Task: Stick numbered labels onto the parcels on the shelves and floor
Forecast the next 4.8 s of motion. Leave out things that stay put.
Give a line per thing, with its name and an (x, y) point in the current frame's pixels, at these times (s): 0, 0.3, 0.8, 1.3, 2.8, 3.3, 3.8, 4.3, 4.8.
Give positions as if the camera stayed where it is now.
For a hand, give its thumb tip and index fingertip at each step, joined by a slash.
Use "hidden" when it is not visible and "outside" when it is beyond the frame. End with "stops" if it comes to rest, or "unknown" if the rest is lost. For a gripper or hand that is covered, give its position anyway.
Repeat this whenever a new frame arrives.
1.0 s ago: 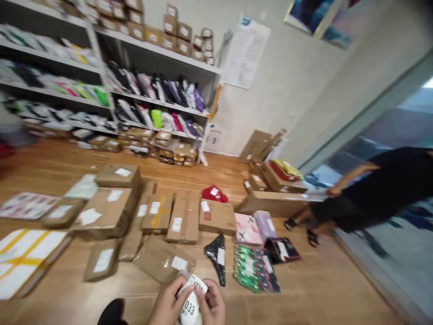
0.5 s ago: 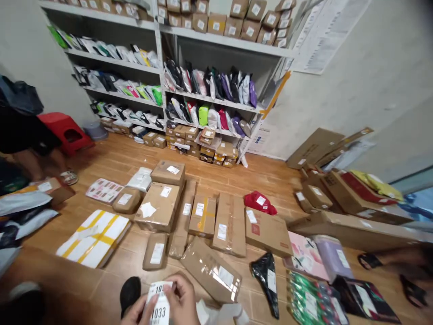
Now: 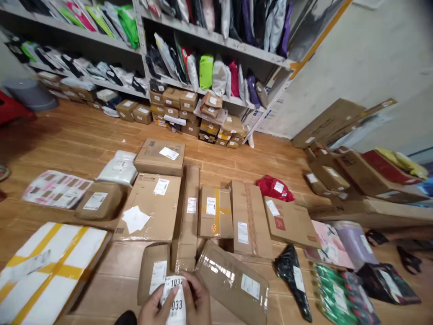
strip of numbered labels: (175, 305) (182, 249) (185, 231) (187, 225) hidden hidden (172, 208) (159, 201) (160, 199)
label numbered 1032: (175, 283) (181, 236) (187, 218) (185, 213) (193, 175) stops
label numbered 1033: (175, 305) (182, 244) (186, 224) (187, 218) hidden hidden (168, 205) (154, 190) (155, 188)
label numbered 1034: hidden (182, 255) (184, 232) (187, 226) hidden hidden hidden (160, 196) (160, 195)
label numbered 1035: hidden hidden (185, 236) hidden hidden hidden hidden (159, 203) (159, 202)
right hand: (184, 281)/(180, 273) (186, 233)/(186, 236) (192, 216)/(192, 217) (189, 209)/(190, 210) (191, 175)/(190, 174) unknown

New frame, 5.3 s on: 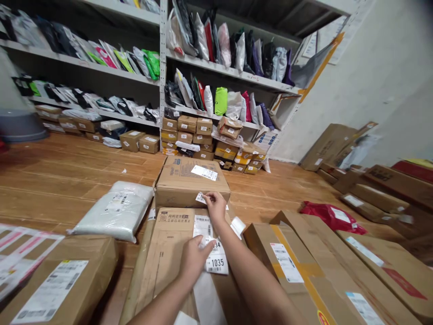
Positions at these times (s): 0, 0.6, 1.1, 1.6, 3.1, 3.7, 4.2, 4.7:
strip of numbered labels: (216, 260) (217, 258) (217, 258) (219, 260) (222, 263) (194, 281) (171, 282) (181, 268)
label numbered 1033: (202, 198) (203, 178) (199, 180) (201, 176) (200, 184) stops
label numbered 1034: (214, 246) (215, 244) (214, 246) (215, 247) (218, 242) (188, 258) (163, 244) (129, 255)
label numbered 1035: (216, 265) (215, 261) (216, 262) (218, 263) (223, 266) (194, 278) (167, 264) (173, 246)
left hand: (213, 239)/(207, 247) (212, 239)/(205, 247) (213, 241)/(205, 248) (214, 242)/(208, 247) (211, 237)/(205, 255) (193, 252)/(194, 247) (166, 240)/(167, 241) (132, 247)/(127, 252)
right hand: (204, 194)/(206, 197) (205, 174)/(207, 176) (199, 178)/(203, 178) (202, 175)/(203, 177) (217, 243)/(216, 237) (190, 254)/(198, 261) (162, 274)/(170, 274) (176, 250)/(188, 263)

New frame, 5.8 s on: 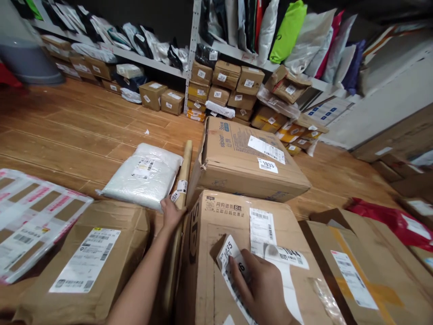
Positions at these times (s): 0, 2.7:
strip of numbered labels: (233, 271) (234, 261)
label numbered 1034: (175, 196) (176, 178)
left hand: (182, 207)/(172, 194) (199, 207)/(202, 200)

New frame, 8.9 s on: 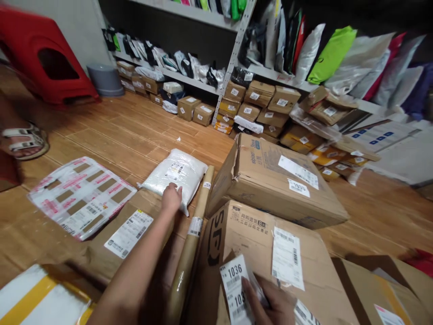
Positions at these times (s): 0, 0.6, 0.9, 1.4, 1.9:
label numbered 1036: hidden (235, 276) (240, 282) (233, 296) (199, 259)
left hand: (180, 188)/(177, 189) (232, 273)/(230, 263) (242, 283)/(232, 268) (231, 287)/(222, 279) (190, 257)/(188, 256)

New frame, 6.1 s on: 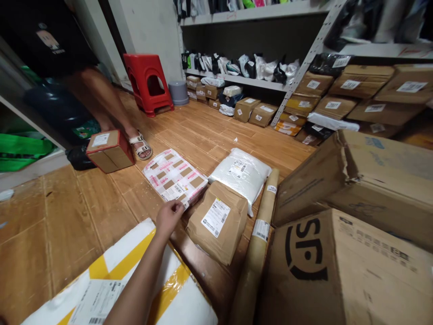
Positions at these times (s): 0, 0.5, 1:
label numbered 1036: (184, 204) (187, 199) (185, 194)
left hand: (183, 205)/(184, 207) (188, 204)/(190, 208) (187, 200)/(186, 195)

